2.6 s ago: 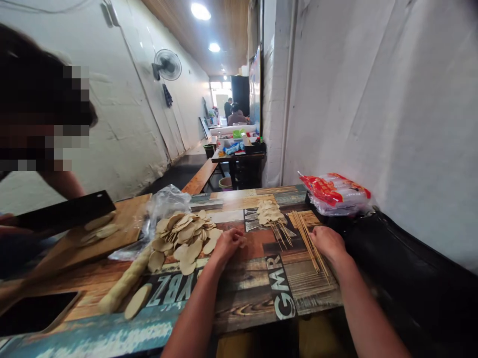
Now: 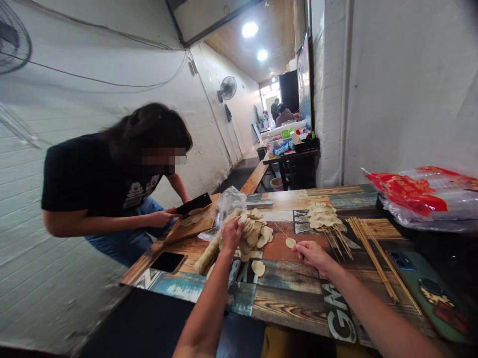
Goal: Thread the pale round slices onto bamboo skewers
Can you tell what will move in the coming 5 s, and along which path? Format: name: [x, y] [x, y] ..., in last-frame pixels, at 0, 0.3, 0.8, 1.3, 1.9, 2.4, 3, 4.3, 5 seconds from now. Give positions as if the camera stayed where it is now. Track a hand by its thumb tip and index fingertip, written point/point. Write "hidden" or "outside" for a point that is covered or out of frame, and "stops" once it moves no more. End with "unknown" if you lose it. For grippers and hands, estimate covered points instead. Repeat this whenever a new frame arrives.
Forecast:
pale round slice: hidden [239, 220] [273, 221] [277, 220] [274, 223] [275, 218] stops
left hand: [242, 223]/[242, 216] [243, 219]/[241, 218] [272, 220]/[270, 217] [275, 220]/[272, 217] [275, 221]/[269, 218] [273, 219]/[269, 218] [269, 217]/[266, 218] [275, 219]/[274, 218] [272, 219]/[271, 219]
right hand: [293, 247]/[294, 253] [292, 247]/[293, 253] [297, 240]/[292, 237] [294, 247]/[287, 242] [297, 238]/[292, 241] [292, 246]/[286, 241] [293, 250]/[284, 241] stops

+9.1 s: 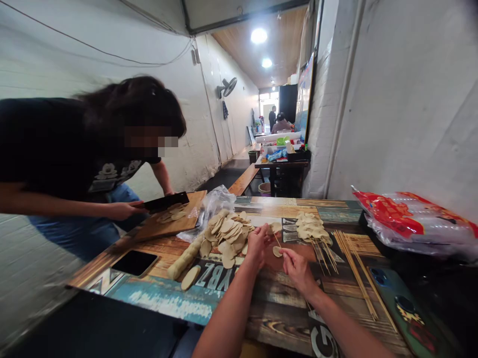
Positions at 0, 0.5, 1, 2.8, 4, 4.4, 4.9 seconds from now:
bamboo skewer: [282, 250] [279, 251] [293, 257] [291, 263] [285, 260] stops
pale round slice: [276, 228] [274, 230] [291, 239] [280, 245] stops
left hand: [268, 223]/[269, 227] [269, 223]/[271, 226] [278, 230]/[283, 234] unknown
right hand: [283, 253]/[276, 253] [280, 254]/[276, 260] [288, 244]/[287, 257] [285, 257]/[282, 260] [278, 254]/[280, 256] stops

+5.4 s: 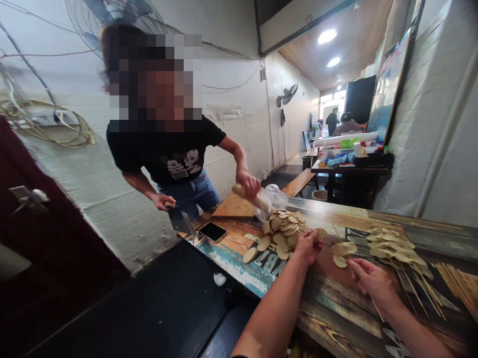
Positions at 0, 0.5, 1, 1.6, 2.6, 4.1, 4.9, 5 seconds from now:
bamboo skewer: [355, 271] [355, 269] [355, 273] [345, 272] stops
pale round slice: [344, 249] [346, 249] [344, 252] [338, 263] stops
left hand: [320, 229]/[317, 232] [327, 236]/[319, 235] [320, 229]/[317, 232] [317, 229]/[315, 230] [323, 230]/[320, 231] [324, 231]/[321, 233] stops
right hand: [347, 260]/[347, 265] [348, 260]/[347, 266] [348, 263]/[345, 271] [346, 276]/[345, 288] [349, 281]/[348, 290] [350, 278]/[349, 290] [349, 277]/[346, 287] [349, 276]/[346, 287]

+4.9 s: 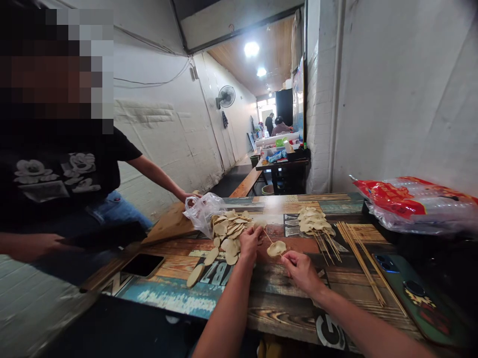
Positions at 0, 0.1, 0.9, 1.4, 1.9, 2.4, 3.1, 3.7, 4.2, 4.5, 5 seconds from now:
pale round slice: [276, 249] [276, 249] [275, 247] [275, 247] [275, 246] [276, 246] [278, 245] [281, 242] [278, 236] [279, 235] [278, 241]
pale round slice: [260, 224] [259, 224] [257, 223] [260, 223] [260, 223] [262, 224] [266, 227] [273, 231] stops
left hand: [264, 225]/[262, 229] [263, 224]/[261, 228] [260, 223]/[260, 225] [261, 224]/[262, 224] [261, 223]/[262, 225] [264, 224]/[264, 225] [268, 226]/[268, 231] [277, 230]/[277, 230] [272, 226]/[273, 227] [276, 228]/[275, 227] [269, 223]/[273, 227]

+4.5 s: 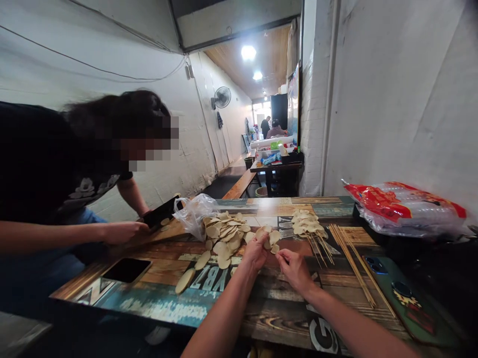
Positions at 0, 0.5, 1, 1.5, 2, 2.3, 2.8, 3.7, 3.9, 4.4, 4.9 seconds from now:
bamboo skewer: [279, 255] [278, 254] [285, 247] [284, 248] [284, 247] [283, 248] [272, 257] stops
pale round slice: [274, 238] [272, 243] [281, 236] [281, 238] [280, 240] [279, 240] [266, 249] stops
pale round slice: [264, 234] [266, 232] [275, 229] [276, 230] [274, 233] [273, 232] [259, 242] stops
pale round slice: hidden hidden hidden hidden [254, 235] [252, 240] [244, 224] [243, 220] [246, 220] [244, 220] [243, 227]
left hand: [271, 230]/[270, 230] [263, 225]/[268, 229] [251, 229]/[251, 224] [249, 242]/[255, 233] [249, 241]/[253, 238] [249, 237]/[252, 237] [244, 220]/[242, 222] [241, 219]/[240, 220] [243, 219]/[243, 219] [242, 219]/[241, 220] [243, 221]/[240, 223]
right hand: [277, 254]/[275, 262] [277, 254]/[275, 262] [282, 246]/[280, 253] [285, 248]/[280, 254] [284, 249]/[279, 255] [283, 249]/[278, 255] [271, 258]/[270, 265] [274, 259]/[273, 269] stops

